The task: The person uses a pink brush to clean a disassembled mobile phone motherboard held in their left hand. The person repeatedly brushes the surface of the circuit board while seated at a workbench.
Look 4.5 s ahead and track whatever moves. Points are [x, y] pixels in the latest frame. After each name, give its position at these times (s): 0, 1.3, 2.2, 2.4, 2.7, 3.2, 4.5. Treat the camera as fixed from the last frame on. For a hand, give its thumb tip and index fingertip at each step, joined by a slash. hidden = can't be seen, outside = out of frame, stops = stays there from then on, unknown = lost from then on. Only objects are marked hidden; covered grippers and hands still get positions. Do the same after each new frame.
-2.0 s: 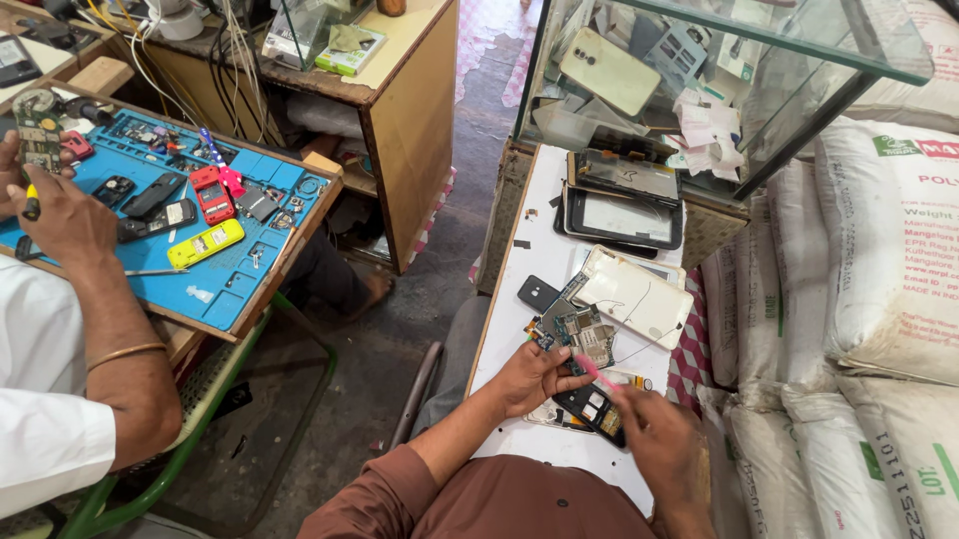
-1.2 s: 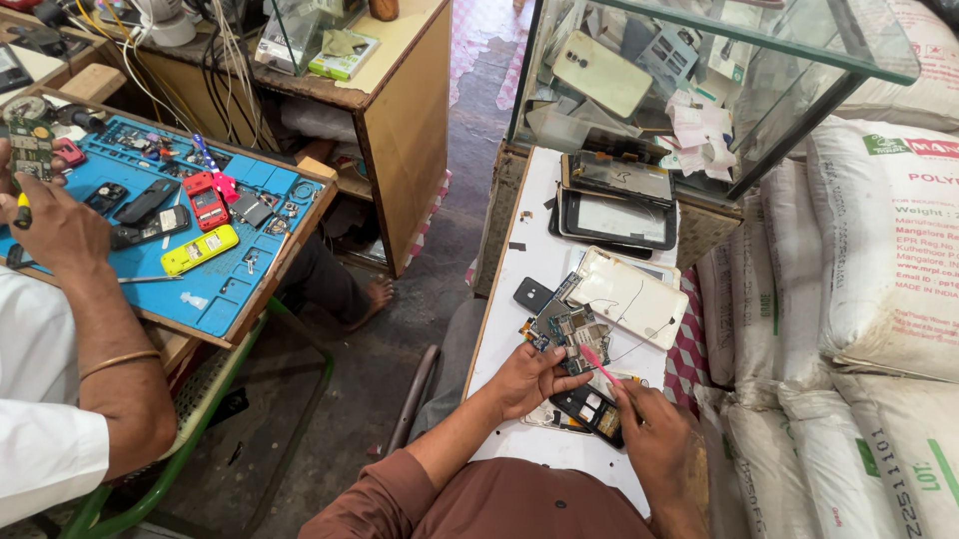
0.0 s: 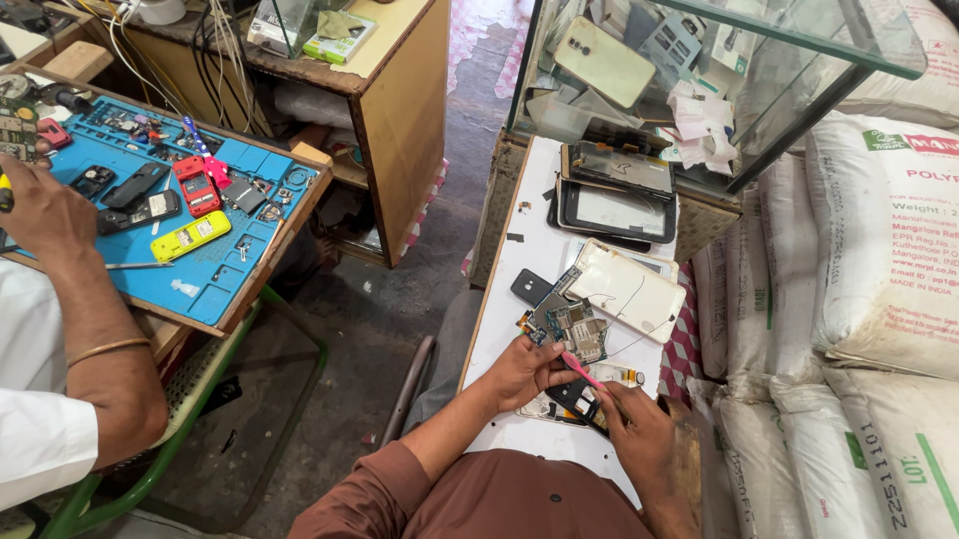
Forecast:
pink brush: [584, 374] [592, 374] [599, 367] [630, 351] [620, 357] [682, 364] [651, 265]
circuit board with silver shields and antenna wire: [580, 331] [578, 330] [583, 329] [577, 338] [584, 339] [631, 345] [610, 278]
L-shaped motherboard with dark grey shield: [550, 307] [548, 306] [554, 307] [549, 311] [552, 315] [557, 314] [544, 344]
left hand: [559, 342]/[574, 337] [558, 340]/[576, 337] [561, 343]/[575, 332] [558, 345]/[573, 337] [565, 347]/[578, 341] [561, 339]/[572, 338] [532, 361]/[545, 363]
right hand: [599, 396]/[605, 382] [608, 395]/[611, 382] [614, 383]/[621, 379] [638, 373]/[645, 364] [595, 368]/[613, 357] [641, 370]/[643, 372] [637, 294]/[659, 283]

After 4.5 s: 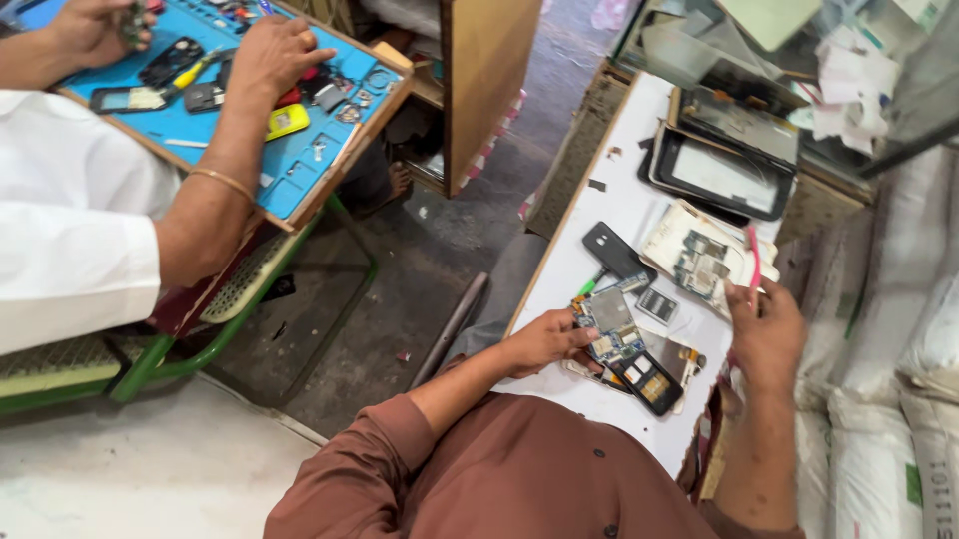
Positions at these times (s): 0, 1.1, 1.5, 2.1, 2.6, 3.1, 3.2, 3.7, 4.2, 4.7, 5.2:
pink brush: [755, 260] [666, 348] [640, 356] [642, 355] [677, 354] [645, 355] [672, 347] [649, 355] [649, 363] [649, 362] [682, 344]
L-shaped motherboard with dark grey shield: [610, 316] [637, 319] [641, 314] [630, 328] [620, 339] [614, 325] [608, 323] [619, 327] [616, 331] [618, 331] [607, 322]
left hand: [593, 331]/[606, 336] [616, 335]/[631, 336] [614, 338]/[625, 341] [611, 320]/[630, 313] [605, 331]/[629, 314] [602, 318]/[626, 301] [598, 320]/[620, 302] [605, 320]/[630, 305] [603, 325]/[627, 310] [605, 325]/[628, 310] [594, 316]/[614, 301]
right hand: [729, 288]/[757, 282] [674, 379]/[683, 364] [662, 382]/[670, 372] [660, 382]/[667, 372] [689, 380]/[696, 373] [667, 380]/[675, 370] [683, 375]/[691, 365] [667, 387]/[675, 377] [669, 388]/[680, 382] [669, 388]/[680, 381] [695, 374]/[705, 378]

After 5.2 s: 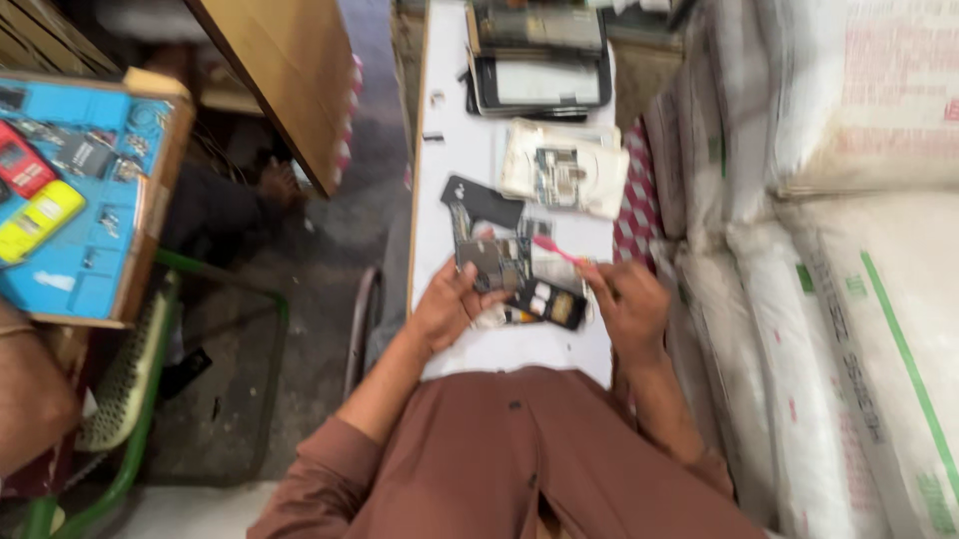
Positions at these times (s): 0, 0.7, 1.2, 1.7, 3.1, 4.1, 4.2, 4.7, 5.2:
pink brush: [560, 253] [546, 251] [524, 272] [544, 254] [531, 229] [507, 248] [517, 234] [525, 228] [531, 243]
L-shaped motherboard with dark grey shield: [491, 262] [488, 253] [497, 259] [500, 266] [509, 274] stops
left hand: [475, 263]/[492, 239] [474, 257]/[490, 226] [483, 262]/[500, 235] [485, 268]/[505, 244] [490, 272]/[501, 238] stops
right hand: [582, 276]/[593, 275] [567, 271]/[576, 265] [552, 286]/[568, 281] [564, 269]/[576, 267] [552, 244]/[568, 244] [536, 257]/[550, 251] [541, 248]/[555, 242] [550, 243]/[564, 239] [560, 260]/[568, 252]

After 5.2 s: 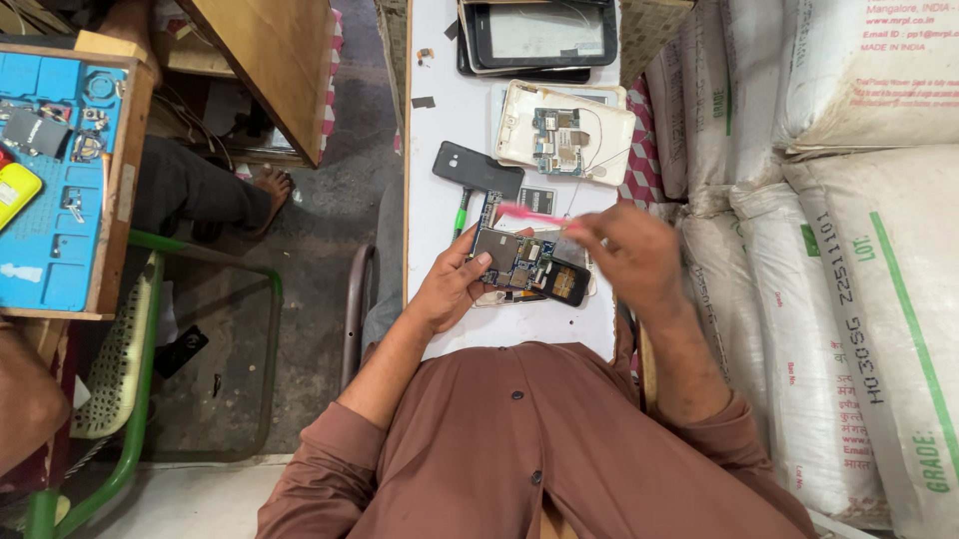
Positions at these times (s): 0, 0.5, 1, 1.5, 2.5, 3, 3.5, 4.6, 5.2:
pink brush: [533, 216] [540, 200] [517, 228] [556, 185] [527, 247] [513, 278] [551, 251] [525, 250] [530, 264]
L-shaped motherboard with dark grey shield: [506, 255] [511, 252] [509, 255] [512, 257] [519, 275] [510, 262] [493, 252] [493, 248] [489, 241]
left hand: [491, 252]/[502, 212] [491, 252]/[503, 215] [491, 255]/[503, 221] [491, 257]/[503, 220] [495, 271]/[512, 236] [486, 257]/[507, 229] [482, 259]/[499, 226] [481, 253]/[501, 223] [480, 252]/[498, 233]
right hand: [565, 234]/[574, 225] [563, 223]/[573, 221] [545, 243]/[566, 238] [583, 210]/[594, 204] [561, 261]/[572, 254] [545, 291]/[559, 281] [578, 274]/[584, 267] [548, 271]/[562, 268] [559, 283]/[572, 278]

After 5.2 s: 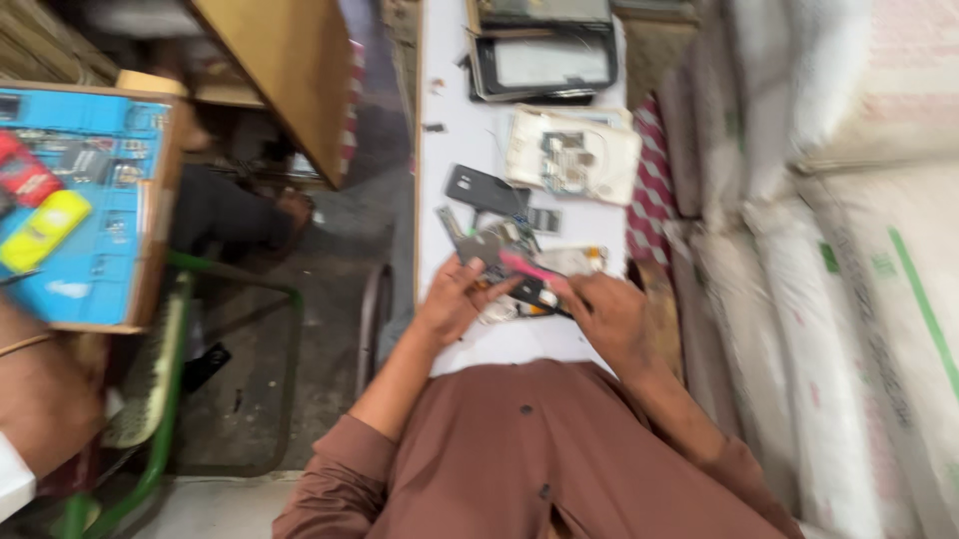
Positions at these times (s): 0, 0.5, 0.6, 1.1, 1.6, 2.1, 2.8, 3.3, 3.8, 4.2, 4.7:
pink brush: [529, 269] [552, 251] [554, 252] [559, 250] [560, 257] [535, 276] [546, 270] [541, 275] [551, 262] [546, 268] [509, 285]
L-shaped motherboard with dark grey shield: [490, 250] [497, 264] [499, 266] [498, 268] [500, 271] [498, 266] [506, 272] [500, 262] [499, 260] [496, 248] [480, 240]
left hand: [482, 260]/[499, 243] [482, 266]/[498, 245] [485, 268]/[503, 248] [487, 269]/[506, 253] [487, 268]/[506, 253] [483, 268]/[506, 252] [490, 271]/[515, 262] [484, 268]/[508, 253] [480, 267]/[504, 255] [473, 259]/[497, 247] [460, 251]/[476, 220]
right hand: [557, 287]/[569, 282] [571, 273]/[584, 265] [574, 278]/[586, 270] [577, 276]/[591, 270] [578, 286]/[586, 279] [563, 297]/[574, 286] [569, 293]/[577, 284] [580, 292]/[572, 273] [579, 277]/[579, 267] [570, 282]/[576, 267] [534, 293]/[539, 278]

